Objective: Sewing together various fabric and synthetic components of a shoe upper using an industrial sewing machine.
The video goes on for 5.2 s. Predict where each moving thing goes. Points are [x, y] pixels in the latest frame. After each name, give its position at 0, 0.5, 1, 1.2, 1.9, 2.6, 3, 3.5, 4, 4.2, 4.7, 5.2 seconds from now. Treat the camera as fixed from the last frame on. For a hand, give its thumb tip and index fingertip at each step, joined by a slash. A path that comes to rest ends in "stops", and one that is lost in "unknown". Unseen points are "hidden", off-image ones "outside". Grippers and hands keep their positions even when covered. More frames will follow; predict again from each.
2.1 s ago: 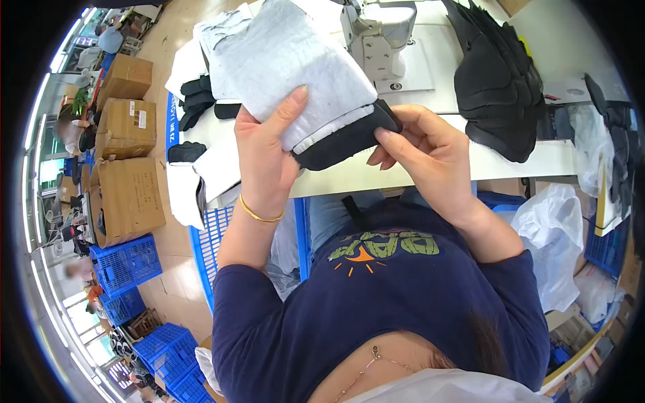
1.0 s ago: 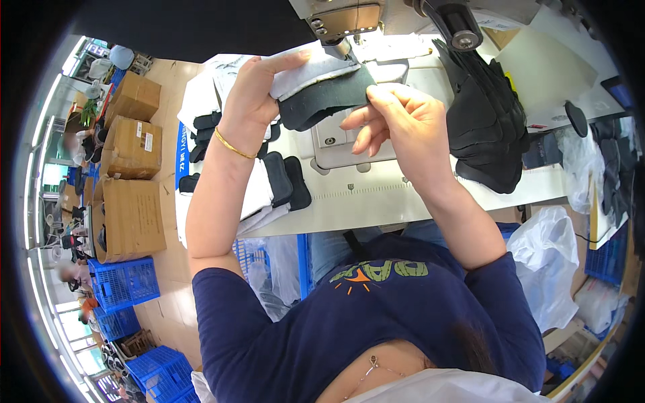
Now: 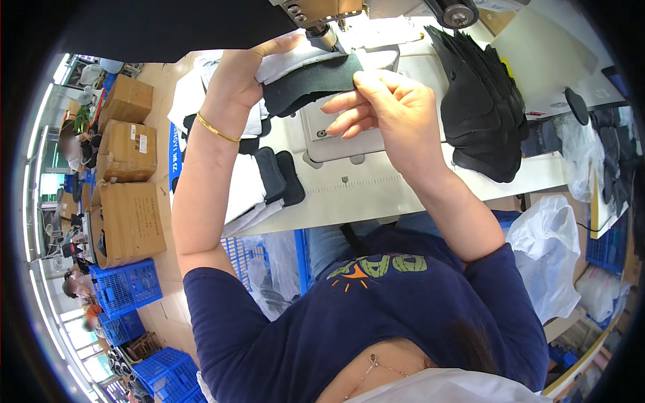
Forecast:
white and black shoe tongue assembly: [304, 71] [309, 66] [319, 67] [335, 66] [343, 69] [344, 60] [344, 56] [344, 58] [342, 68] [343, 70] [350, 85] [351, 84]
left hand: [292, 33]/[289, 32] [296, 41]/[283, 39] [304, 92]/[320, 64] [322, 93]/[338, 68] [319, 93]/[338, 70] [326, 86]/[339, 59] [325, 85]/[339, 55] [323, 88]/[337, 58] [322, 90]/[337, 61] [324, 92]/[340, 64] [335, 94]/[338, 88] [339, 110]/[352, 85]
right hand: [360, 74]/[346, 94] [355, 78]/[343, 102] [354, 79]/[342, 98] [354, 84]/[338, 86] [333, 116]/[325, 84] [323, 107]/[322, 68] [335, 98]/[326, 67] [327, 105]/[320, 92] [326, 103]/[324, 110] [328, 103]/[324, 111] [348, 101]/[340, 108] [366, 96]/[351, 95]

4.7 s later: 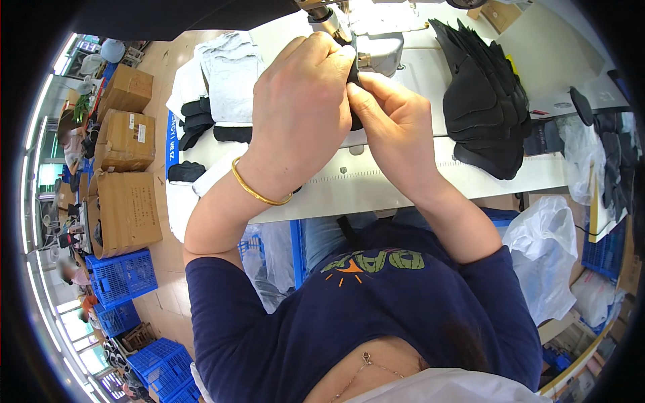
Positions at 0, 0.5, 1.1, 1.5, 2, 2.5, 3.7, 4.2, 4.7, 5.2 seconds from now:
white and black shoe tongue assembly: [353, 73] [354, 72] [344, 57] [341, 56] [359, 72] [354, 58] [342, 49] [342, 46] stops
left hand: [337, 80]/[340, 75] [340, 97]/[354, 72] [345, 108]/[363, 77] [346, 105]/[362, 74] [341, 88]/[357, 63] [340, 92]/[353, 65] [330, 93]/[347, 60] [326, 79]/[345, 51] [329, 73]/[343, 46] [333, 65]/[340, 46]
right hand: [350, 88]/[341, 96] [368, 84]/[353, 83] [371, 96]/[355, 93] [373, 94]/[355, 86] [371, 78]/[349, 74] [363, 95]/[344, 95] [345, 97]/[324, 82] [328, 95]/[315, 64] [330, 84]/[315, 69] [338, 82]/[319, 72]

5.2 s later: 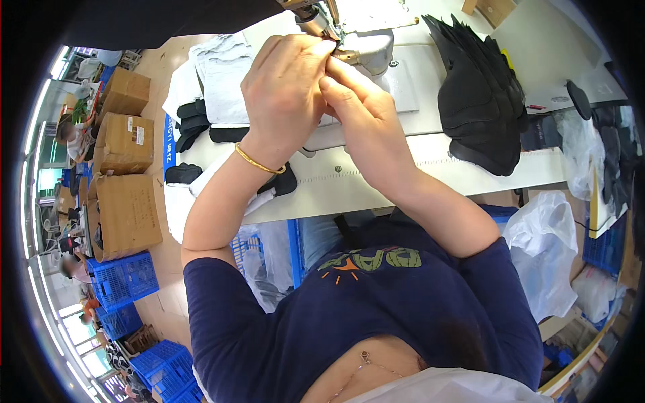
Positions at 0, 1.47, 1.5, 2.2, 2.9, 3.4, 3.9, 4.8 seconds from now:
white and black shoe tongue assembly: [332, 42] [234, 82] [234, 82] [274, 100] [304, 109] [309, 121] [304, 142] [198, 68]
left hand: [322, 65]/[327, 45] [304, 82]/[326, 51] [304, 81]/[326, 51] [326, 111]/[338, 69] [320, 84]/[344, 51] [325, 86]/[340, 53] [293, 80]/[317, 81] [235, 108]/[215, 95]
right hand: [326, 81]/[308, 72] [299, 97]/[295, 119] [300, 98]/[298, 121] [335, 94]/[337, 118] [339, 73]/[347, 98] [340, 71]/[341, 91] [339, 78]/[320, 76] [465, 87]/[470, 61]

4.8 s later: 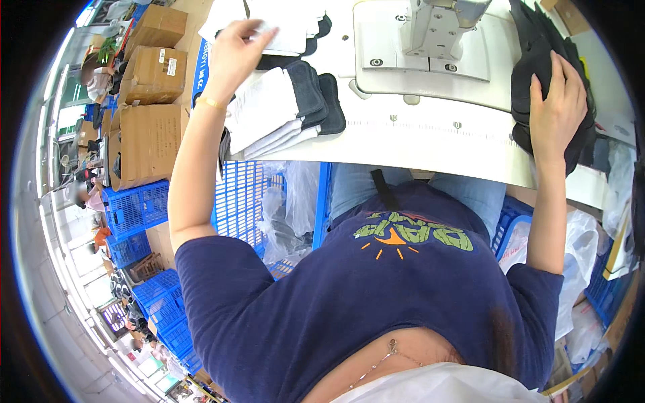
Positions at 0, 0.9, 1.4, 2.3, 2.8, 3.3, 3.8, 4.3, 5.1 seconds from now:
white lining piece with black cuff: [272, 103] [416, 81] [399, 59] [372, 8] outside outside outside outside outside
black shoe tongue panel: [544, 96] [473, 104] [446, 114] [413, 79] [404, 17] [395, 1] outside outside outside
left hand: [281, 35]/[258, 21] [394, 81]/[401, 64] [355, 69]/[361, 42] [352, 23]/outside outside outside outside [359, 16]/outside [392, 19]/outside
right hand: [540, 75]/[551, 53] [487, 121]/[486, 93] [458, 110]/[449, 96] [448, 94]/[437, 82] [447, 26]/[432, 39] [446, 7]/[432, 24] [436, 7]/[424, 21] [439, 10]/[421, 15] [422, 20]/[401, 12]

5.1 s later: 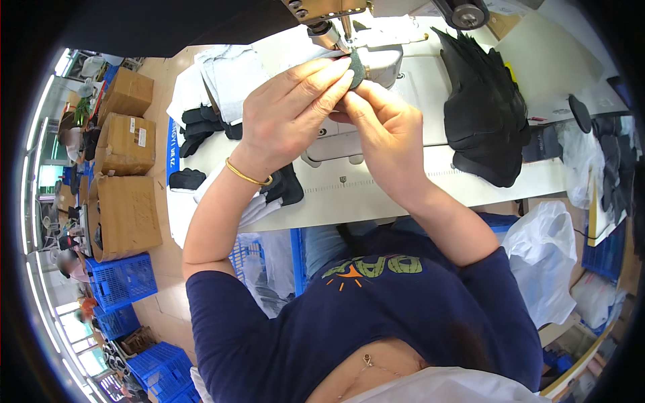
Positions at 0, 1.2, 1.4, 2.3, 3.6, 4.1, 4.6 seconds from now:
white lining piece with black cuff: [338, 64] [340, 57] [342, 57] [343, 64] [359, 88] [352, 77] [350, 68]
black shoe tongue panel: [356, 73] hidden hidden hidden [365, 111] [363, 108] [360, 109]
left hand: [324, 99]/[344, 73] [319, 82]/[340, 53] [319, 83]/[340, 53] [322, 86]/[338, 61] [341, 98]/[354, 75] [343, 95]/[357, 76] [334, 103]/[353, 78]
right hand: [346, 96]/[330, 92] [330, 105]/[323, 65] [334, 104]/[322, 71] [317, 101]/[321, 111] [362, 91]/[349, 95] [367, 96]/[350, 95] [369, 98]/[354, 101]

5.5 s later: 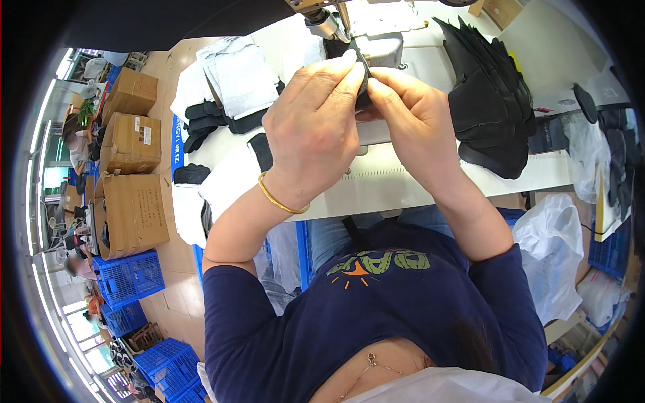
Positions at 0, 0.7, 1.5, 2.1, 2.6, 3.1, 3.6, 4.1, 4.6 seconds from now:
white lining piece with black cuff: [345, 55] [346, 58] [339, 55] [336, 51] [344, 46] [346, 43] [345, 45] [323, 50] [257, 62]
black shoe tongue panel: [364, 95] [357, 74] hidden hidden hidden hidden hidden hidden hidden
left hand: [340, 98]/[359, 68] [336, 87]/[349, 61] [349, 107]/[358, 72] [333, 96]/[350, 64] [337, 80]/[348, 54] [335, 70]/[348, 51] [337, 69]/[349, 52] [310, 58]/[322, 38] [311, 78]/[337, 48]
right hand: [372, 82]/[353, 80] [358, 91]/[340, 80] [360, 103]/[344, 97] [349, 97]/[335, 98] [359, 71]/[324, 79] [350, 69]/[322, 71] [356, 69]/[322, 75] [337, 89]/[322, 82] [306, 98]/[304, 66]

